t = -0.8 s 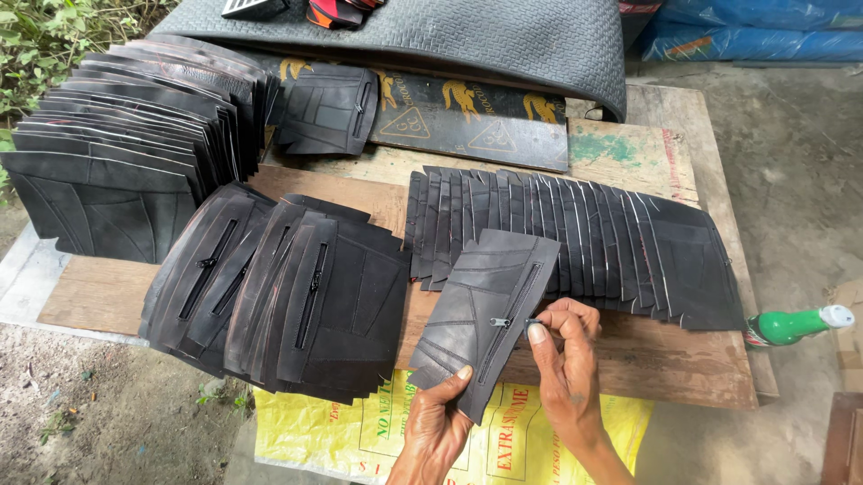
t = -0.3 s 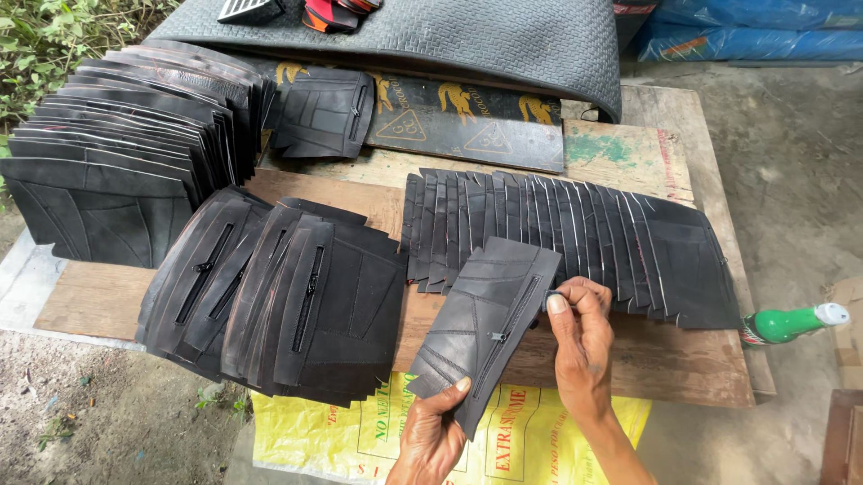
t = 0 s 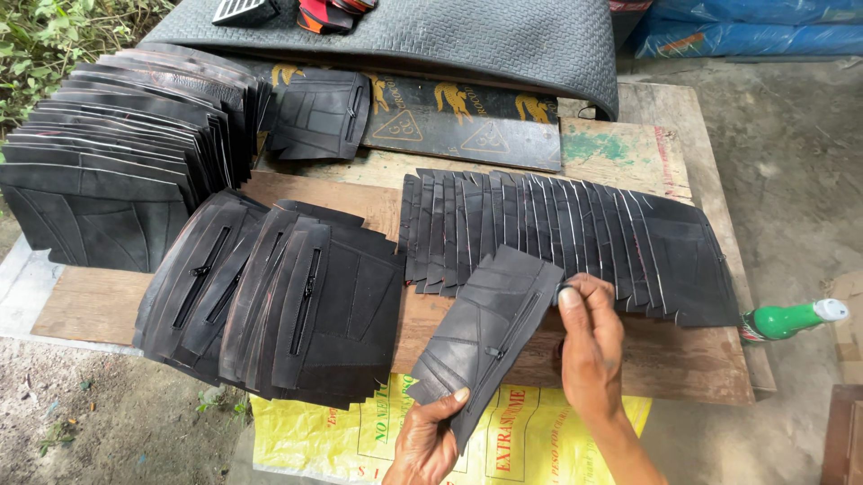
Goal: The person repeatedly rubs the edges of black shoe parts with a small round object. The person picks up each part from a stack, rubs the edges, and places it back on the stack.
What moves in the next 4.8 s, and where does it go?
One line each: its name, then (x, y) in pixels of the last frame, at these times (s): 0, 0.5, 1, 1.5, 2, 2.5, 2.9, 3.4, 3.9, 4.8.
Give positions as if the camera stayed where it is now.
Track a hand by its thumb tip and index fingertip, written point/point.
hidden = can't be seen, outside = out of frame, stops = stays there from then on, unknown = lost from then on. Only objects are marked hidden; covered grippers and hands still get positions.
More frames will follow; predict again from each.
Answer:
black leather panel with zipper: (485, 342) (487, 344) (487, 346) (483, 333) (487, 342) (493, 344) (490, 347) (491, 345) (486, 327) (482, 315)
small dark round disc: (564, 290) (571, 287) (569, 288) (529, 329) (571, 286) (577, 284) (570, 283) (571, 285) (534, 323) (517, 342)
left hand: (459, 394)/(456, 366) (463, 398)/(461, 372) (463, 397)/(460, 371) (466, 385)/(469, 367) (463, 395)/(459, 366) (461, 403)/(468, 396) (461, 404)/(467, 394) (465, 401)/(462, 376) (466, 382)/(466, 359) (466, 368)/(459, 340)
right hand: (567, 299)/(559, 294) (578, 292)/(566, 288) (573, 293)/(563, 289) (533, 329)/(529, 331) (575, 290)/(566, 289) (585, 287)/(576, 280) (576, 289)/(568, 281) (580, 290)/(571, 284) (540, 329)/(535, 332) (526, 341)/(524, 342)

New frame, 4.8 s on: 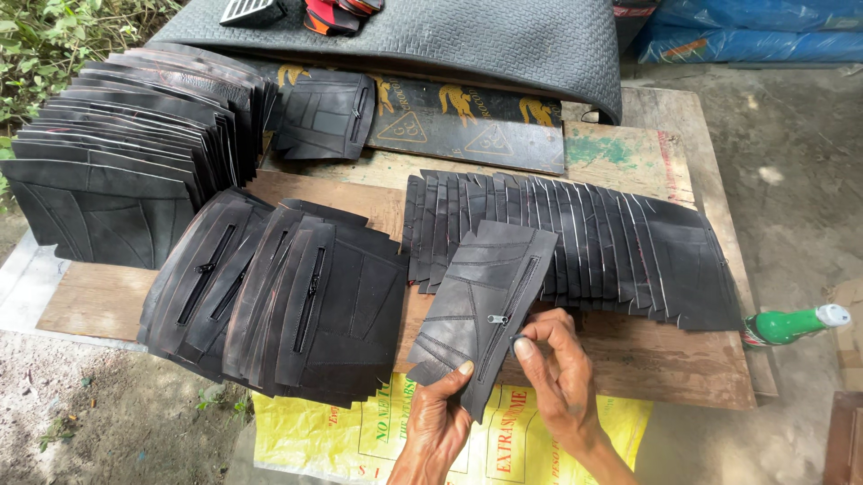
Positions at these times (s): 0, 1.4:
black leather panel with zipper: (483, 314) (307, 102)
small dark round disc: (518, 341) (572, 356)
left hand: (467, 367)/(459, 339) (314, 148)/(285, 127)
right hand: (527, 340)/(525, 341) (586, 372)/(587, 370)

